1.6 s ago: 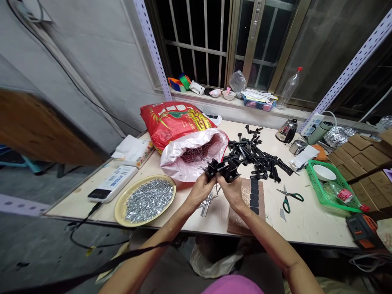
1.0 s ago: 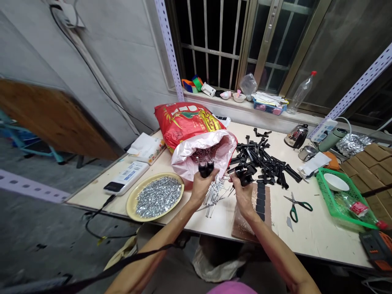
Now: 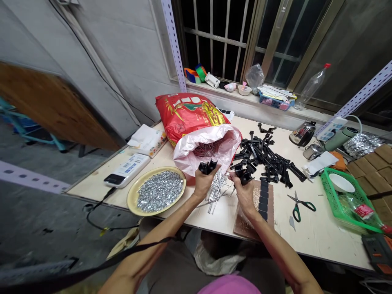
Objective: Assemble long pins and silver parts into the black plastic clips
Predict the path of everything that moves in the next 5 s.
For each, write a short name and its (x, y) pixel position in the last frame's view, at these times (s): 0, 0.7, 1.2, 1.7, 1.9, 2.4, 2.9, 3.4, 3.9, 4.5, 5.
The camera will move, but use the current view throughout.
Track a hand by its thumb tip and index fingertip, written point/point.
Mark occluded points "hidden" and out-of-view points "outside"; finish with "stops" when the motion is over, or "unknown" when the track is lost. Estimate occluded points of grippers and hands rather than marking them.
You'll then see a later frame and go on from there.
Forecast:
bunch of black plastic clips: (207, 167) (219, 175) (225, 186) (228, 187) (230, 180) stops
bunch of black plastic clips: (244, 174) (231, 178) (232, 180) (239, 186) (240, 182) stops
small silver part: hidden hidden hidden hidden hidden hidden hidden (190, 180) (207, 180) (218, 185) (221, 189)
left hand: (224, 168)/(216, 170) (230, 171)/(230, 178) (236, 197)/(233, 189) (229, 193)/(230, 188) (215, 188)/(217, 183) (169, 192)/(171, 191) (168, 186)/(169, 189) (193, 179)/(189, 182) (210, 178)/(203, 180) (219, 185)/(215, 184) (222, 187)/(218, 187)
right hand: (232, 175)/(231, 175) (220, 180)/(221, 183) (225, 174)/(222, 183) (231, 196)/(233, 184) (225, 208)/(218, 208) (214, 207)/(216, 210) (206, 189)/(196, 187) (200, 187)/(191, 181) (214, 186)/(207, 181) (221, 187)/(222, 188) (222, 188)/(225, 199)

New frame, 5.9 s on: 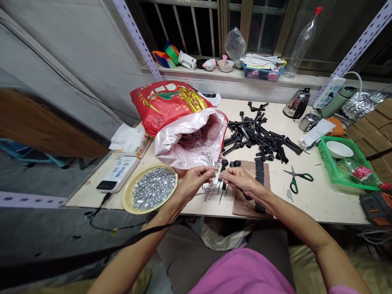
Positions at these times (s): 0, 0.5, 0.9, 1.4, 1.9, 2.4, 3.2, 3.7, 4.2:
small silver part: (217, 173) (227, 165) (226, 162) (233, 168) (234, 169) (238, 172) (243, 173) (233, 172) (241, 180)
left hand: (217, 172)/(216, 172) (224, 169)/(224, 165) (231, 166)/(231, 174) (226, 175)/(231, 172) (233, 176)/(237, 174) (242, 175)/(239, 174) (245, 175)/(244, 174) (236, 174)/(236, 171) (243, 183)/(243, 182)
right hand: (215, 173)/(223, 180) (229, 165)/(228, 169) (227, 160)/(227, 161) (234, 167)/(233, 166) (238, 170)/(234, 172) (240, 170)/(237, 171) (246, 171)/(246, 170) (244, 188)/(240, 189) (245, 174)/(245, 174)

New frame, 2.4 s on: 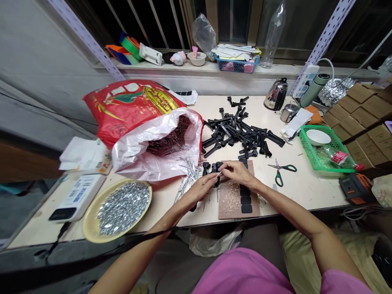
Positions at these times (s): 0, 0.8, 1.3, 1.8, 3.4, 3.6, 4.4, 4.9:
small silver part: (219, 173) (226, 173) (214, 175) (222, 182) (229, 187) (228, 187) (229, 189) (232, 188)
left hand: (222, 177)/(222, 175) (228, 176)/(228, 173) (217, 176)/(219, 172) (223, 187)/(226, 183) (224, 194)/(231, 189) unknown
right hand: (222, 171)/(218, 172) (228, 171)/(229, 170) (229, 189)/(225, 190) (225, 176)/(226, 175) (232, 187)/(227, 188) (232, 187)/(228, 187) stops

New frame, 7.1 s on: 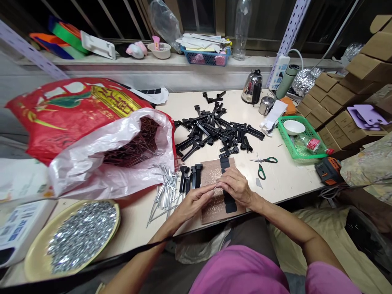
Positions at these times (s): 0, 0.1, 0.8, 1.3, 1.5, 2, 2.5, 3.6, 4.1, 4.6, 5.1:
black plastic clip with pin: hidden hidden hidden hidden hidden hidden hidden (262, 172) (258, 162) (258, 183) (244, 211)
right hand: (217, 184)/(214, 183) (218, 182)/(213, 181) (221, 183)/(216, 182) (222, 186)/(217, 185) (222, 185)/(220, 185) (224, 180)/(221, 175) (220, 181)/(224, 183) (233, 165)/(229, 165) (236, 170)/(233, 174) (237, 190)/(237, 195) (235, 178)/(235, 183)

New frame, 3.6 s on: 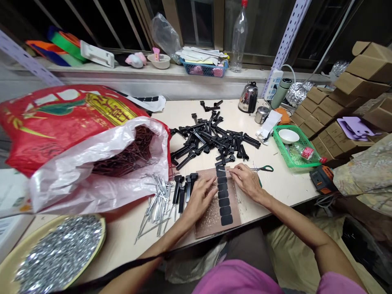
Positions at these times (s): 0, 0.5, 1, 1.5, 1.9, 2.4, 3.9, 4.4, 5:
black plastic clip with pin: (258, 181) (254, 171) (254, 192) (240, 222) (226, 250) hidden hidden hidden hidden
black plastic clip with pin: hidden hidden hidden hidden hidden hidden hidden (204, 172) (190, 178)
small silver part: hidden hidden hidden hidden hidden hidden (112, 211) (133, 198) (134, 201)
left hand: (216, 187)/(219, 178) (210, 196)/(211, 180) (208, 195)/(211, 181) (207, 194)/(211, 182) (171, 198)/(175, 197) (88, 236)/(96, 232) (111, 214)/(116, 211) (134, 202)/(135, 200) (124, 205)/(135, 202)
right hand: (229, 174)/(225, 174) (232, 179)/(229, 182) (233, 200)/(233, 205) (231, 188)/(231, 193) (212, 234)/(216, 248) (182, 223)/(184, 226) (161, 189)/(163, 192) (150, 169)/(153, 170) (137, 201)/(144, 198)

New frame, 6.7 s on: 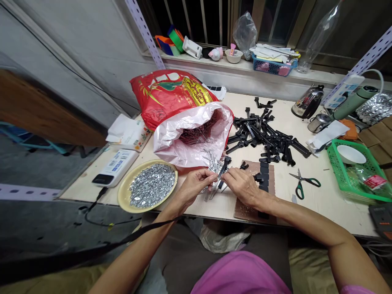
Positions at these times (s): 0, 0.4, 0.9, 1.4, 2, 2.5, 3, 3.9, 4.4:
black plastic clip with pin: (258, 177) (258, 178) (260, 185) (276, 194) (296, 205) (301, 188) (266, 267) hidden hidden
left hand: (220, 176)/(215, 180) (220, 177)/(214, 181) (222, 182)/(216, 185) (237, 178)/(240, 179) (245, 214)/(256, 190) (246, 215)/(255, 189) (228, 179)/(231, 171) (167, 175)/(169, 178) (175, 175)/(177, 176)
right hand: (221, 178)/(224, 180) (222, 178)/(225, 181) (225, 182)/(225, 183) (262, 177)/(259, 178) (267, 197)/(264, 202) (271, 186)/(267, 189) (246, 233)/(250, 242) (227, 181)/(227, 186) (204, 183)/(188, 177)

